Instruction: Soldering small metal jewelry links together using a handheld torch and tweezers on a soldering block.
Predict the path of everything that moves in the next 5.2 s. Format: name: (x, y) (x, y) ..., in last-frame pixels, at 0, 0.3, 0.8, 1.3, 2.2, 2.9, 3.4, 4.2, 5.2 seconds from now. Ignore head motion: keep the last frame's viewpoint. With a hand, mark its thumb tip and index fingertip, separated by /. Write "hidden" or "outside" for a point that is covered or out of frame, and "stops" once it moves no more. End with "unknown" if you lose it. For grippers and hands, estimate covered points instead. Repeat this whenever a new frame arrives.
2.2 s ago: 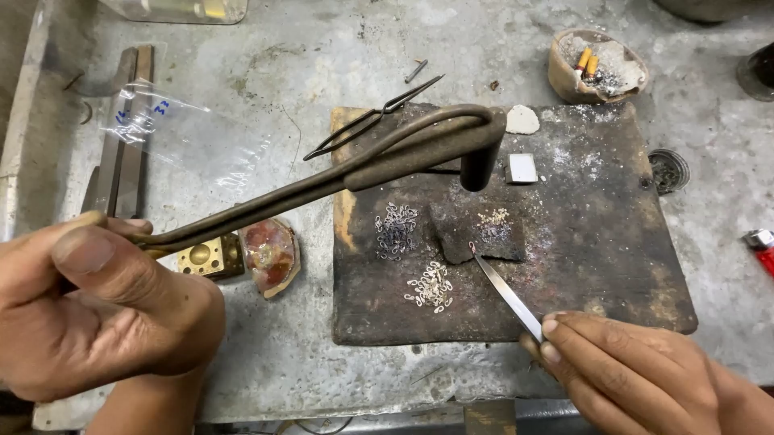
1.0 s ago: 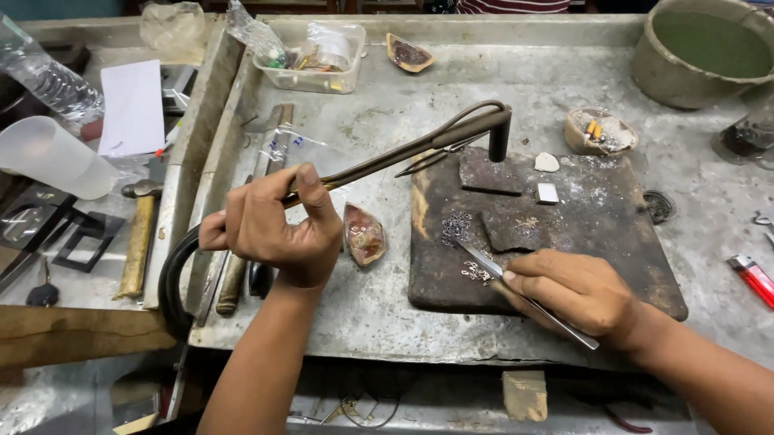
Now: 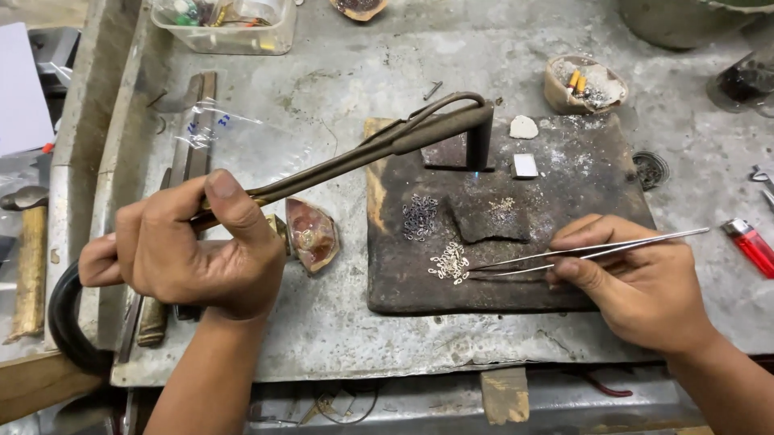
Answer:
brass gas torch: (290, 186) (294, 186) (320, 213) (344, 223) (363, 239) (362, 230) (363, 231) (367, 232) (365, 238)
long steel tweezers: (587, 253) (596, 253) (614, 249) (636, 229) (644, 229) (640, 232) (642, 236) (643, 242) (648, 245)
small silver link: hidden (470, 270) (481, 231) (482, 232) (482, 232) (482, 232) (482, 232) hidden hidden
left hand: (208, 182)/(222, 196) (206, 182)/(227, 199) (229, 199)/(235, 226) (235, 213)/(233, 230) (248, 229)/(242, 224) (250, 224)/(248, 218) (267, 225)/(260, 214) (262, 227)/(255, 221) (260, 229)/(251, 225)
right hand: (561, 264)/(562, 254) (567, 263)/(576, 253) (578, 252)/(590, 243) (638, 224)/(635, 225) (608, 229)/(621, 227) (604, 230)/(616, 228) (607, 236)/(616, 232) (649, 238)/(640, 235) (637, 242)/(635, 239)

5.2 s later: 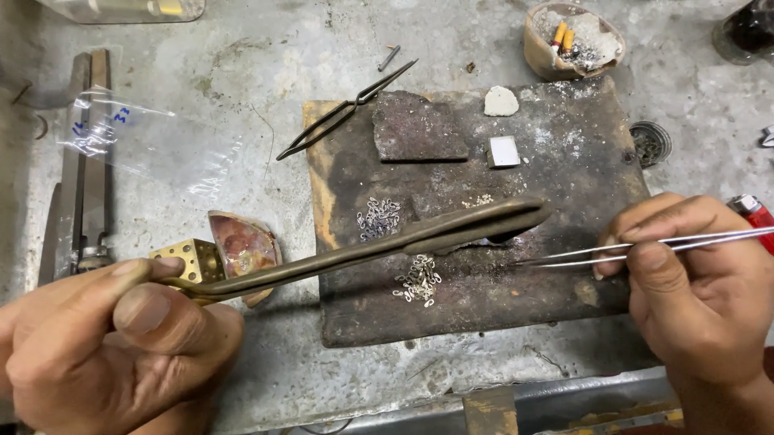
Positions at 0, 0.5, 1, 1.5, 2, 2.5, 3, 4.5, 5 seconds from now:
brass gas torch: (302, 267) (320, 271) (298, 275) (311, 285) (312, 280) (306, 280) (307, 280) (298, 261) (275, 249)
long steel tweezers: (653, 248) (649, 221) (656, 167) (649, 178) (646, 179) (647, 178) (648, 176) (649, 169) (657, 127)
left hand: (135, 287)/(137, 272) (190, 277)/(179, 263) (165, 292)/(156, 275) (193, 310)/(166, 281) (187, 306)/(171, 279) (179, 310)/(155, 275) (181, 299)/(151, 276) (134, 291)/(132, 270) (72, 293)/(86, 267)
right hand: (641, 244)/(638, 239) (637, 217)/(646, 215) (607, 201)/(601, 184) (599, 210)/(602, 191) (593, 214)/(597, 192) (591, 212)/(595, 193) (593, 210)/(595, 191) (603, 193)/(610, 177) (604, 133)/(615, 128)

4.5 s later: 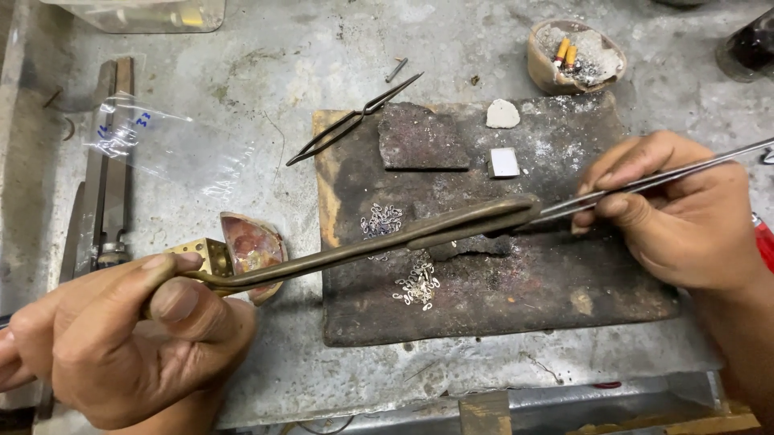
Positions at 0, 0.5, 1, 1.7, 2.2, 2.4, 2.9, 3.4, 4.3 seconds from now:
brass gas torch: (305, 263) (285, 252) (285, 249) (297, 264) (317, 266) (319, 262) (302, 266) (301, 263) (312, 272)
long steel tweezers: (643, 185) (653, 144) (652, 146) (616, 195) (622, 180) (623, 177) (643, 138) (645, 139) (611, 185)
left hand: (156, 287)/(154, 268) (103, 286)/(113, 263) (107, 286)/(119, 262) (162, 261)/(183, 284) (178, 280)/(162, 263) (182, 277)/(164, 259) (144, 282)/(139, 266) (152, 268)/(146, 259) (163, 296)/(153, 278)
right hand: (598, 206)/(606, 191) (601, 149)/(613, 144) (597, 151)/(615, 145) (578, 209)/(584, 212) (583, 182)/(593, 192) (596, 171)/(608, 181) (600, 127)/(609, 151) (595, 130)/(604, 152) (568, 196)/(574, 205)

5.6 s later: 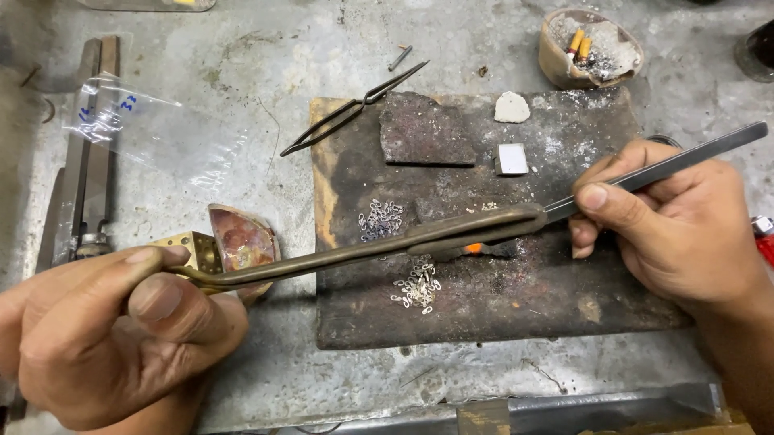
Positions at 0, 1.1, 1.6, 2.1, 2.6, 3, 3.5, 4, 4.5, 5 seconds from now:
brass gas torch: (305, 263) (312, 278) (311, 279) (286, 257) (268, 242) (273, 263) (283, 272) (291, 272) stops
long steel tweezers: (629, 184) (630, 183) (629, 184) (625, 186) (649, 229) (519, 363) (508, 350) stops
left hand: (139, 280)/(142, 262) (132, 309)/(117, 286) (141, 306)/(136, 279) (84, 287)/(81, 268) (45, 256)/(119, 305) (84, 284)/(89, 264) (91, 279)/(76, 270) (104, 273)/(90, 270) (112, 268)/(102, 256) (112, 284)/(99, 263)
right hand: (582, 193)/(584, 204) (586, 193)/(591, 200) (584, 194)/(590, 203) (583, 196)/(584, 204) (627, 234)/(629, 236) (509, 384)/(525, 382) (503, 377)/(508, 364) (507, 375)/(509, 361) (514, 374)/(516, 358) (546, 408)/(510, 354)

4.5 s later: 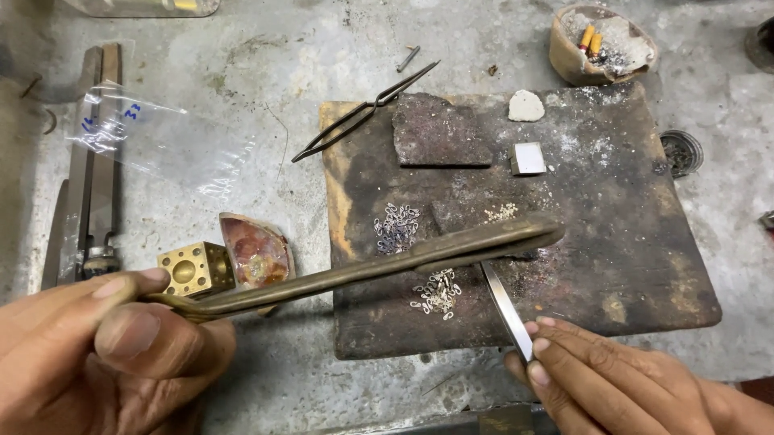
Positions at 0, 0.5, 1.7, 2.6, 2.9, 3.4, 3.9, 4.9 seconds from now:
left hand: (122, 286)/(111, 273) (122, 302)/(108, 281) (112, 296)/(102, 293) (119, 294)/(104, 291) (119, 288)/(104, 284) (121, 283)/(120, 286) (114, 281)/(117, 288) (115, 283)/(110, 289)
right hand: (536, 379)/(538, 362) (571, 413)/(532, 359) (550, 389)/(540, 366) (545, 385)/(535, 356) (565, 404)/(534, 359) (553, 398)/(538, 363) (551, 390)/(539, 357) (553, 398)/(535, 350)

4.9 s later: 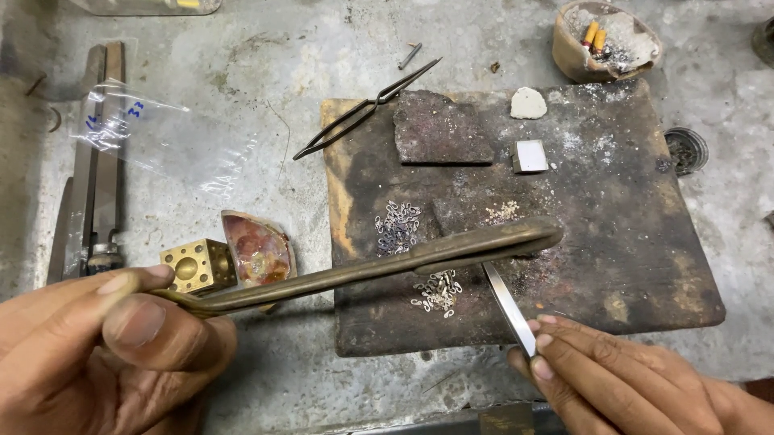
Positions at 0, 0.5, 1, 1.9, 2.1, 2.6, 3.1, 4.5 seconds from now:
brass gas torch: (312, 284) (289, 241) (244, 200) (176, 213) (147, 225) (77, 269) (111, 268) (239, 219)
long steel tweezers: (532, 348) (531, 346) (530, 345) (532, 374) (532, 362) (485, 374) (619, 290) (656, 262)
small silver link: hidden (476, 243) (476, 243) (476, 243) (466, 240) (394, 256) hidden hidden
small silver link: hidden hidden hidden hidden hidden hidden (451, 288) (484, 238)
left hand: (119, 276)/(114, 282) (56, 283)/(80, 263) (317, 420)/(304, 382) outside/(65, 250) outside/(45, 254) outside outside/(0, 286) (49, 236)/(85, 255)
right hand: (555, 394)/(537, 347) (554, 392)/(537, 346) (562, 403)/(533, 355) (512, 389)/(527, 375) (552, 386)/(529, 351) (442, 358)/(464, 350) (569, 294)/(577, 281) (608, 260)/(634, 256)

